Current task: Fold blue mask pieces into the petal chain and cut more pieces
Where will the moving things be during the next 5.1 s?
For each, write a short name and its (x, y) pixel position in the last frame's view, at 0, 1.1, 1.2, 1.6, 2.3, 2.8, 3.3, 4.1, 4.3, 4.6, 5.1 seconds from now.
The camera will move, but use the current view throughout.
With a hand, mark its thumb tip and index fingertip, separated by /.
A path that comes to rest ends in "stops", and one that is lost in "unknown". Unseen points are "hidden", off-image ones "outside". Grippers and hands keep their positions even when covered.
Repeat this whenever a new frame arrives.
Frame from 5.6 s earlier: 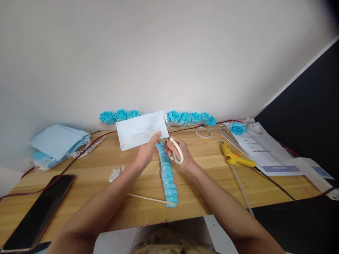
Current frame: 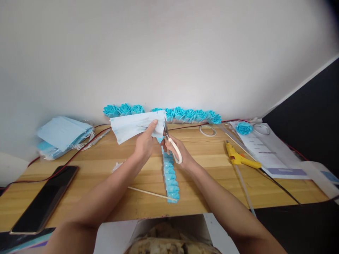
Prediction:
light blue face mask: (138, 124) (145, 130) stops
left hand: (157, 120)/(155, 123) (167, 126)/(161, 126) (166, 126)/(161, 126) (160, 124)/(156, 119) (166, 125)/(160, 123) (166, 125)/(161, 128) (163, 124)/(160, 128) (168, 127)/(162, 128) (168, 127)/(163, 127) (167, 127)/(162, 126) (166, 126)/(161, 124)
right hand: (165, 140)/(162, 145) (168, 137)/(170, 145) (168, 137)/(170, 145) (167, 139)/(168, 144) (166, 138)/(169, 144) (166, 139)/(169, 144) (167, 140)/(165, 145) (167, 138)/(167, 145) stops

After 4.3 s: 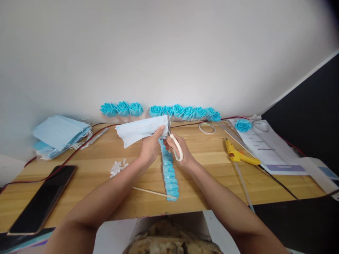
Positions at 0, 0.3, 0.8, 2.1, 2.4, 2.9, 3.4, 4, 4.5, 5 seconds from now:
light blue face mask: (142, 129) (142, 129) (142, 128) (138, 125) (138, 121) (140, 120) (128, 116) (114, 113) (129, 109) (136, 112)
left hand: (166, 125)/(161, 125) (165, 125)/(161, 124) (164, 124)/(159, 122) (160, 121)/(157, 121) (160, 119)/(156, 123) (159, 120)/(157, 124) (150, 114)/(145, 113) (132, 104)/(130, 106) (152, 113)/(149, 112) (161, 120)/(158, 119)
right hand: (166, 137)/(167, 143) (165, 137)/(167, 143) (165, 136)/(168, 144) (162, 138)/(165, 143) (166, 137)/(163, 143) (167, 137)/(162, 140) (166, 140)/(162, 141) (174, 141)/(159, 139) (174, 141)/(161, 139) (169, 139)/(165, 143)

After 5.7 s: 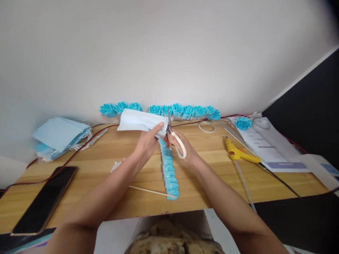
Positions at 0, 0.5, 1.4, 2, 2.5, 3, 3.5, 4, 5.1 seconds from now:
light blue face mask: (143, 122) (146, 127) (133, 114) (137, 110) (136, 108) (139, 109) stops
left hand: (165, 123)/(163, 126) (167, 124)/(165, 128) (157, 118)/(152, 115) (159, 121)/(155, 117) (159, 122)/(155, 118) (162, 124)/(157, 122) (162, 125)/(159, 124) (162, 125)/(160, 125) (155, 119)/(152, 115)
right hand: (167, 134)/(167, 141) (167, 134)/(170, 142) (165, 138)/(162, 140) (165, 139)/(159, 136) (164, 141)/(158, 135) (164, 142)/(159, 139) (164, 141)/(166, 145) (163, 141)/(169, 147) (161, 142)/(161, 141)

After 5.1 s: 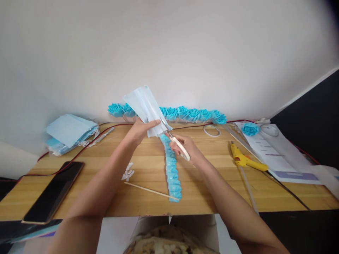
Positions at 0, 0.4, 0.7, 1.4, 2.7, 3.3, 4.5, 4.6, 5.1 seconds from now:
light blue face mask: (147, 109) (148, 109) (147, 110) (150, 112) (156, 113) (155, 114) stops
left hand: (162, 121)/(158, 116) (163, 121)/(160, 117) (162, 119)/(159, 116) (166, 127)/(165, 126) (169, 125)/(166, 123) (170, 124)/(167, 124) (169, 124)/(166, 123) (169, 124)/(167, 123) (165, 121)/(161, 118)
right hand: (167, 143)/(166, 142) (169, 140)/(171, 144) (169, 140)/(171, 143) (173, 142)/(173, 147) stops

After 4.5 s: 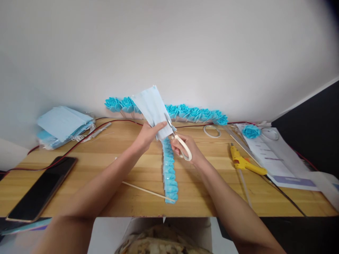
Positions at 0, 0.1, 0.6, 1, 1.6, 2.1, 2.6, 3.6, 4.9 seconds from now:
light blue face mask: (154, 111) (154, 111) (153, 112) (154, 111) (157, 114) (158, 116) (158, 116) (158, 117) (169, 110)
white-handled scissors: (177, 138) (177, 138) (175, 139) (176, 140) (177, 140) (177, 140) (178, 139) (178, 138) (184, 137)
left hand: (169, 122)/(166, 121) (169, 122)/(166, 121) (164, 119)/(160, 116) (165, 120)/(162, 117) (167, 122)/(164, 120) (170, 124)/(165, 121) (169, 124)/(165, 121) (169, 124)/(165, 121) (140, 147)/(141, 149)
right hand: (168, 140)/(174, 146) (168, 140)/(174, 146) (167, 141)/(172, 146) (169, 141)/(172, 146) (170, 140)/(172, 145) (172, 139)/(173, 146) (171, 139)/(173, 145) (170, 139)/(176, 146) (179, 133)/(178, 143)

